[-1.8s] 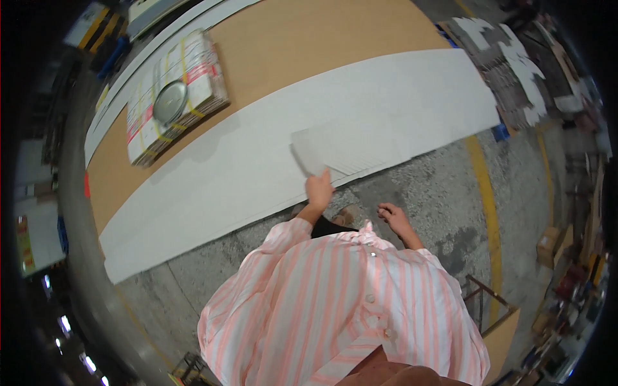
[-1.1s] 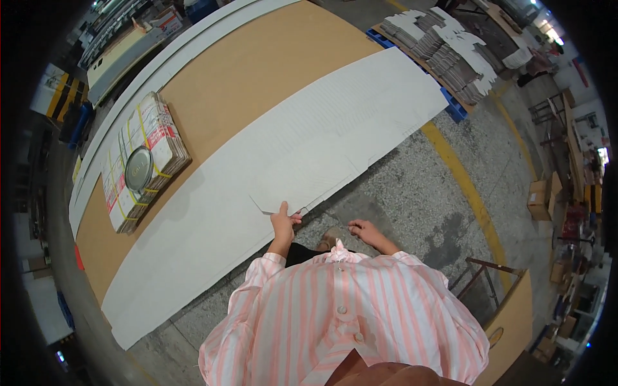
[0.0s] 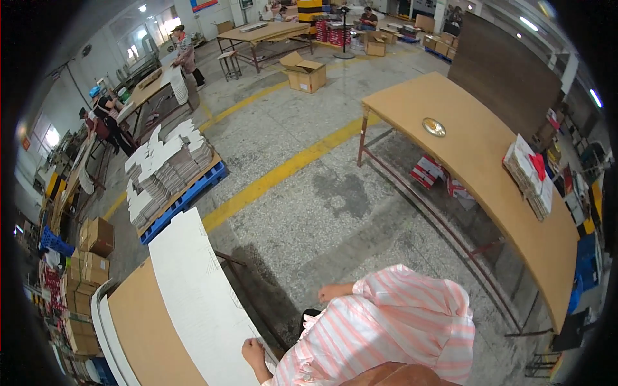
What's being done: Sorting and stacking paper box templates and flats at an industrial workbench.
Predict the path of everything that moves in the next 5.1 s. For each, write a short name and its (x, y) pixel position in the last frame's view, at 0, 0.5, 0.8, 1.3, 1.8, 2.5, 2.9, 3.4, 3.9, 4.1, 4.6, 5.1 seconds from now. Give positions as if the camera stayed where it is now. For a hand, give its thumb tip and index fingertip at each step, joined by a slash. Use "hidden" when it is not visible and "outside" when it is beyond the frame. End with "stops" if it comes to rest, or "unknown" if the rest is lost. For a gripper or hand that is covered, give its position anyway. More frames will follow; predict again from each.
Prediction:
round metal dish of rubber bands: (435, 127) (435, 127) (435, 127) (435, 127) (435, 127) (435, 127) (435, 127) (440, 140) (457, 139) (488, 146) (523, 172) (522, 162)
left hand: (255, 340)/(259, 342) (264, 293)/(261, 292) (281, 269)/(278, 267) (322, 242)/(317, 241) (327, 224)/(323, 222) (324, 161)/(323, 159) (351, 165)/(349, 163) (390, 143)/(387, 143) (405, 136)/(402, 136) (405, 140)/(404, 136) (403, 148)/(402, 137) (396, 147)/(395, 136)
right hand: (321, 303)/(320, 302) (318, 281)/(317, 277) (319, 263)/(320, 262) (353, 231)/(352, 233) (350, 241)/(350, 242) (361, 177)/(361, 181) (429, 161)/(426, 163) (446, 160)/(447, 163) (464, 161)/(466, 162) (496, 168)/(496, 167) (526, 189)/(523, 189) (522, 178)/(520, 181)

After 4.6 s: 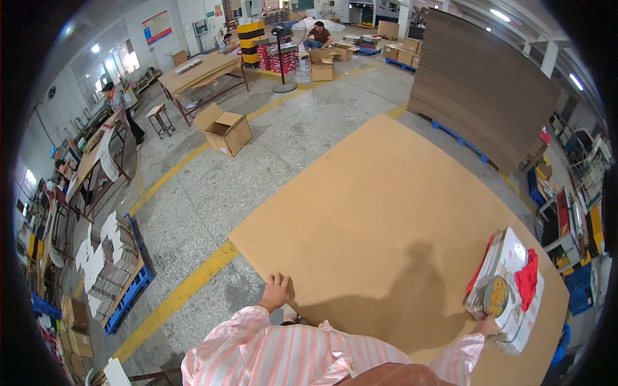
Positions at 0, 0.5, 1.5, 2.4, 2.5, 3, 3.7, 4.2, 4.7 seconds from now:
round metal dish of rubber bands: (495, 297) (496, 287) (514, 284) hidden hidden hidden hidden hidden hidden
left hand: (288, 295)/(288, 278) (281, 292)/(281, 273) (291, 295)/(291, 281) (240, 341)/(234, 334) (232, 348)/(227, 340) (205, 341)/(202, 332) (151, 274)/(160, 273) (132, 250)/(140, 246) (124, 234)/(131, 230)
right hand: (493, 314)/(489, 314) (491, 303)/(487, 307) (477, 290)/(474, 290) (295, 268)/(295, 272) (263, 286)/(264, 287) (210, 319)/(210, 320) (155, 276)/(157, 281) (134, 257)/(135, 263) (125, 239)/(125, 245)

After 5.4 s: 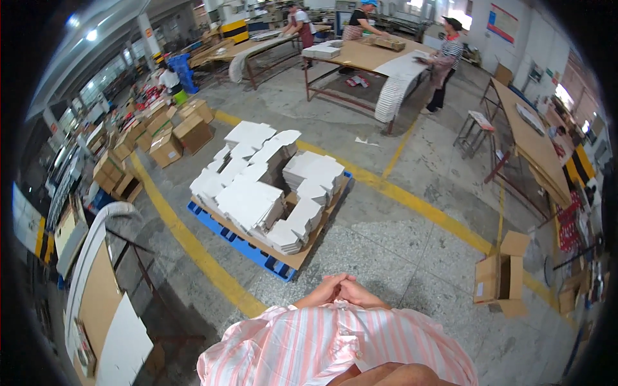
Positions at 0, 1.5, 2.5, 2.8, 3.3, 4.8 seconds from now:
left hand: (344, 275)/(355, 279) (374, 191)/(381, 201) (410, 197)/(415, 212) (403, 189)/(410, 201) (375, 172)/(385, 185) (327, 154)/(340, 162)
right hand: (336, 278)/(325, 278) (363, 201)/(359, 200) (400, 204)/(395, 204) (396, 197)/(392, 199) (371, 183)/(367, 187) (325, 168)/(325, 173)

